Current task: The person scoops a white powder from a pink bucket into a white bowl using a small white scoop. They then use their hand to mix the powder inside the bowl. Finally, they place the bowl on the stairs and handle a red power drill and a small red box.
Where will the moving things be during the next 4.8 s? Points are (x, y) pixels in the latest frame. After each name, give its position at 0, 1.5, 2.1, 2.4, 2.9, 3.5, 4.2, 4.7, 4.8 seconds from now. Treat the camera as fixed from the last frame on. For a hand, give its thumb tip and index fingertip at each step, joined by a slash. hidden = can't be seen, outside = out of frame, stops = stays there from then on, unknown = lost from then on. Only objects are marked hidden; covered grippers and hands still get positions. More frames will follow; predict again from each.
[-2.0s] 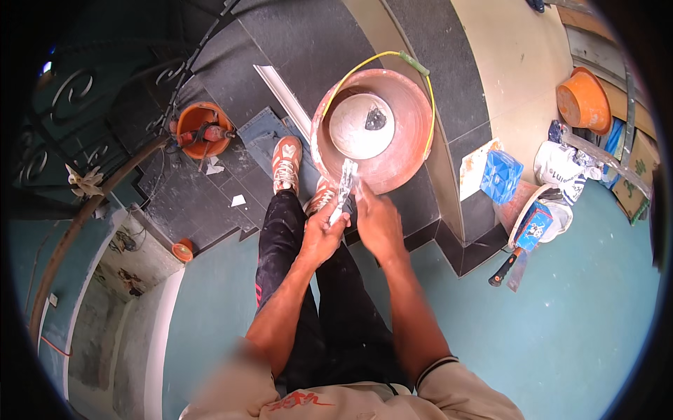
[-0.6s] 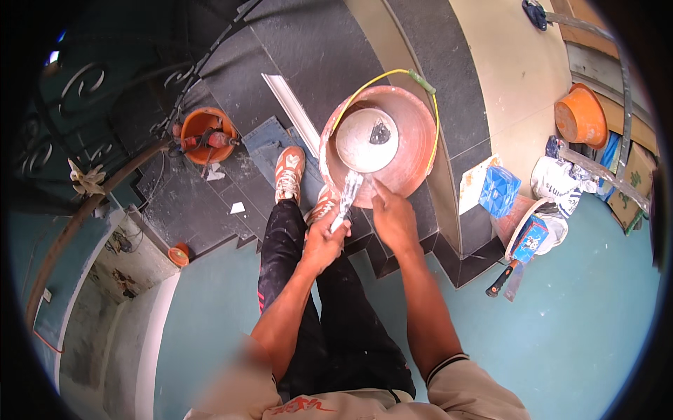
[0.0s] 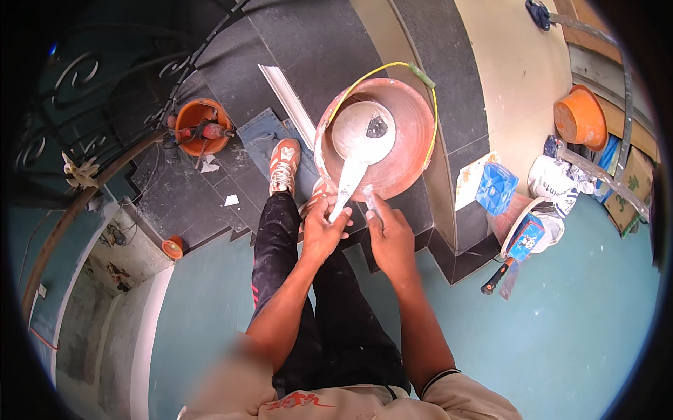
white plastic bowl: (364, 132) (364, 132) (364, 132) (364, 132) (364, 132) (380, 145) (378, 153) (365, 154) (362, 156)
pink bucket with yellow handle: (374, 139) (374, 139) (374, 139) (374, 139) (374, 139) (391, 142) (385, 150) (372, 158) (370, 162)
wide plaster-covered putty knife: (347, 187) (351, 194) (353, 198) (350, 193) (274, 156) (318, 93) (308, 116) (296, 143) (299, 143)
narrow white-handled putty knife: (370, 202) (366, 166) (377, 163) (380, 165) (345, 194) (352, 218) (379, 196) (349, 220) (346, 223)
crumpled gray plastic scrap: (375, 127) (375, 127) (375, 127) (375, 127) (375, 127) (383, 133) (377, 137) (367, 136) (365, 137)
left hand: (348, 208)/(345, 202) (348, 219)/(342, 205) (348, 219)/(346, 210) (345, 216)/(343, 205) (292, 162)/(295, 165) (339, 122)/(328, 120) (330, 141)/(318, 133) (319, 163)/(310, 149) (320, 165)/(312, 155)
right hand: (373, 220)/(376, 198) (364, 182)/(363, 164) (376, 177)/(377, 160) (376, 179)/(377, 160) (347, 212)/(347, 191) (343, 228)/(357, 206) (368, 213)/(384, 190) (347, 227)/(346, 215) (347, 227)/(348, 214)

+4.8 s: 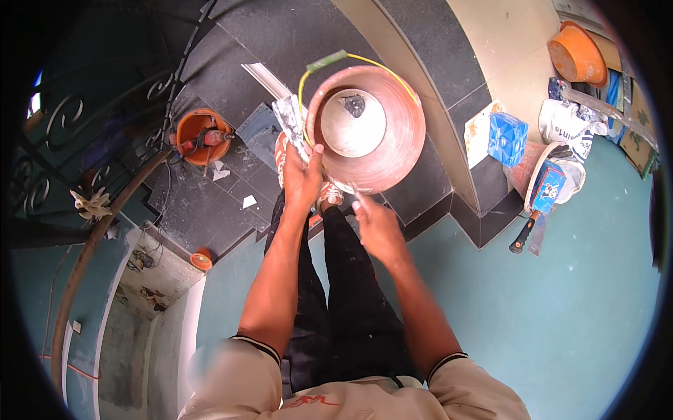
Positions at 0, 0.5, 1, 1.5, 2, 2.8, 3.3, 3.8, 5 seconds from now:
white plastic bowl: (352, 123) (359, 120) (369, 115) (358, 120) (355, 121) (359, 120) (358, 145) (363, 152) (348, 151)
pink bucket with yellow handle: (365, 129) (365, 122) (371, 112) (363, 129) (359, 130) (368, 120) stops
wide plaster-covered putty knife: (292, 126) (287, 129) (295, 137) (279, 130) (475, 132) (493, 106) stops
narrow white-handled putty knife: (356, 197) (385, 203) (373, 184) (388, 185) (478, 163) (381, 106) (395, 129) (473, 160) (370, 187)
crumpled gray plastic scrap: (353, 105) (358, 103) (364, 99) (364, 102) (362, 102) (370, 104) (384, 138) (478, 92) (478, 92)
left hand: (318, 144)/(309, 136) (318, 145)/(307, 135) (327, 141)/(316, 144) (298, 144)/(292, 143) (356, 145)/(349, 148) (351, 149)/(331, 142) (360, 174)/(333, 169) (344, 169)/(318, 156) (348, 189)/(320, 144)
right hand: (358, 202)/(358, 188) (391, 195)/(383, 194) (372, 187)/(370, 191) (378, 186)/(381, 186) (454, 154)/(455, 159) (374, 123)/(388, 116) (376, 147)/(388, 140) (456, 155)/(463, 158) (381, 208)/(376, 189)

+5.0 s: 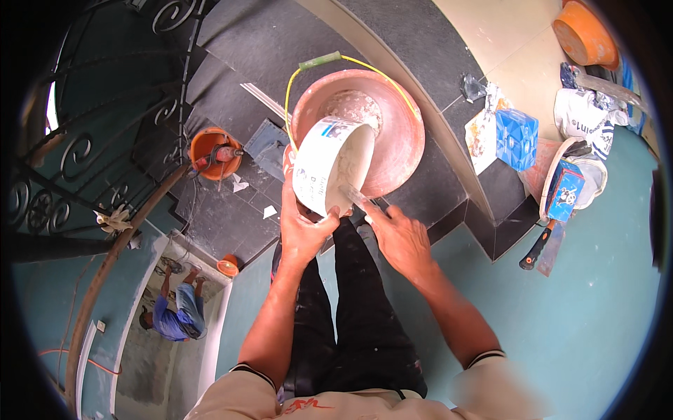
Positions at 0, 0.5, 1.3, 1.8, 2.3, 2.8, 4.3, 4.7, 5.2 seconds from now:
white plastic bowl: (333, 168) (325, 167) (359, 167) (361, 163) (361, 164) (350, 177) (304, 295) (290, 301) (292, 301)
narrow white-handled putty knife: (363, 203) (357, 196) (520, 232) (408, 159) (444, 184) (403, 178) (362, 260) (340, 270) (348, 243)
left hand: (333, 208)/(302, 164) (329, 194)/(295, 171) (320, 179)/(346, 177) (327, 170)/(352, 172) (334, 177)/(314, 140) (324, 187)/(321, 144) (283, 295)/(278, 265) (269, 303)/(251, 280) (274, 296)/(255, 271)
right hand: (374, 224)/(369, 204) (363, 212)/(364, 193) (441, 206)/(454, 194) (414, 187)/(426, 178) (437, 205)/(440, 198) (409, 192)/(413, 180) (365, 276)/(379, 270) (345, 277)/(360, 270) (347, 261)/(364, 246)

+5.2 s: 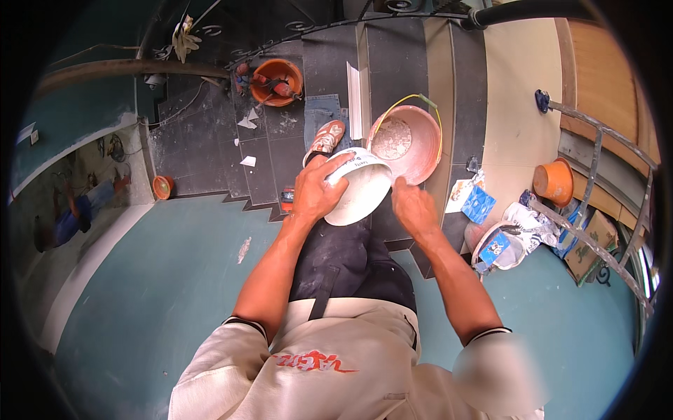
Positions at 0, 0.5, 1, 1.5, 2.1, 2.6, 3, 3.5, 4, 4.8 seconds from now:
white plastic bowl: (355, 187) (361, 183) (362, 182) (362, 181) (333, 181) (355, 179) (352, 177) (355, 179) stops
narrow white-handled putty knife: (393, 183) (400, 170) (407, 169) (399, 196) (350, 208) (404, 177) (405, 184) (374, 205) (403, 174) (396, 208)
left hand: (342, 178)/(349, 152) (349, 168)/(356, 145) (350, 167)/(355, 144) (342, 168)/(351, 145) (330, 157)/(324, 133) (348, 162)/(347, 141) (345, 152)/(344, 134) (351, 155)/(350, 136) (360, 161)/(358, 142) (359, 160)/(357, 143)
right hand: (387, 191)/(397, 191) (414, 189)/(411, 167) (412, 187)/(420, 178) (400, 204)/(405, 197) (366, 230)/(363, 211) (405, 195)/(411, 180) (406, 207)/(411, 194) (384, 219)/(385, 206) (403, 201)/(407, 185) (411, 214)/(409, 202)

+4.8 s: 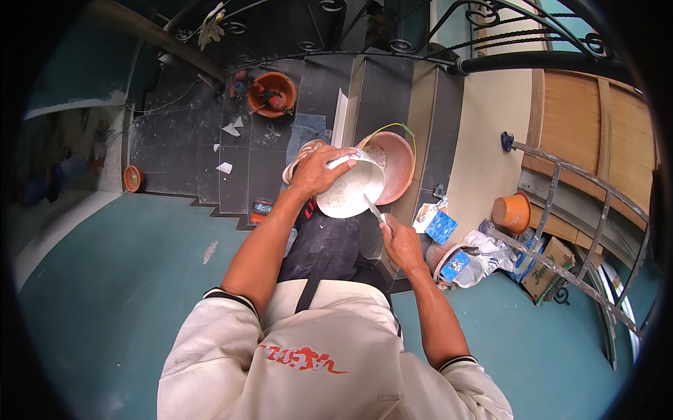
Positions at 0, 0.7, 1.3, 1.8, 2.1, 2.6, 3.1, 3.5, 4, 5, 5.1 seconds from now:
white plastic bowl: (349, 184) (335, 184) (339, 184) (344, 183) (343, 184) (341, 185) (342, 185) (341, 185) (345, 180) stops
narrow white-handled putty knife: (376, 212) (371, 198) (364, 215) (373, 197) (360, 209) (381, 207) (383, 200) (371, 208) (377, 203) (376, 204) (365, 211)
left hand: (353, 164)/(352, 151) (322, 164)/(315, 156) (340, 162)/(339, 149) (342, 165)/(341, 150) (338, 165)/(337, 149) (340, 167)/(340, 151) (338, 166)/(338, 150) (339, 167)/(338, 151) (325, 163)/(326, 145) (350, 167)/(353, 150) (355, 164)/(358, 148)
right hand: (390, 218)/(388, 208) (371, 203)/(378, 185) (370, 220)/(372, 216) (373, 214)/(377, 205) (368, 219)/(372, 210) (379, 222)/(384, 215) (378, 222)/(384, 214) (370, 223)/(375, 217) (376, 214)/(387, 197) (380, 213)/(383, 202) (381, 216)/(384, 203)

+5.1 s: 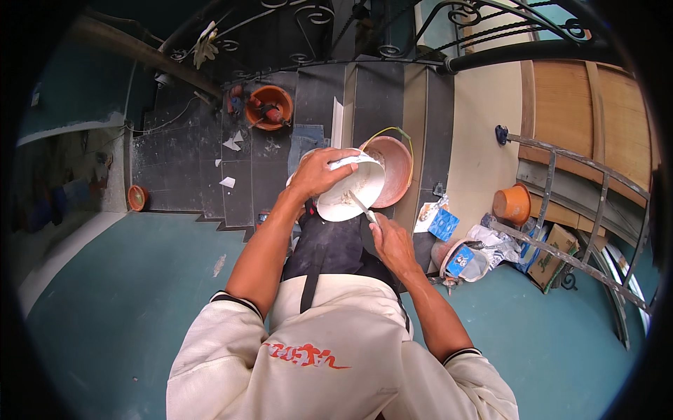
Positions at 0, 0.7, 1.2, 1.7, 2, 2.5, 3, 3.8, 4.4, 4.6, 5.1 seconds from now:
narrow white-handled putty knife: (367, 212) (393, 204) (402, 204) (392, 217) (403, 237) (402, 210) (405, 209) (406, 204) (389, 212) (406, 198) (369, 219)
left hand: (353, 168)/(355, 153) (358, 163)/(360, 154) (370, 165)/(371, 156) (376, 166)/(376, 156) (372, 160)/(371, 151) (375, 167)/(376, 158) (375, 168)/(377, 159) (378, 173)/(380, 164) (378, 173)/(381, 163) (378, 174)/(381, 165) (372, 171)/(375, 161)
right hand: (382, 216)/(384, 204) (399, 213)/(401, 198) (403, 221)/(406, 207) (405, 225)/(409, 213) (412, 241)/(416, 229) (407, 226)/(412, 212) (404, 229)/(408, 215) (406, 225)/(411, 211) (396, 227)/(399, 215) (400, 222)/(404, 209) (378, 227)/(382, 212)

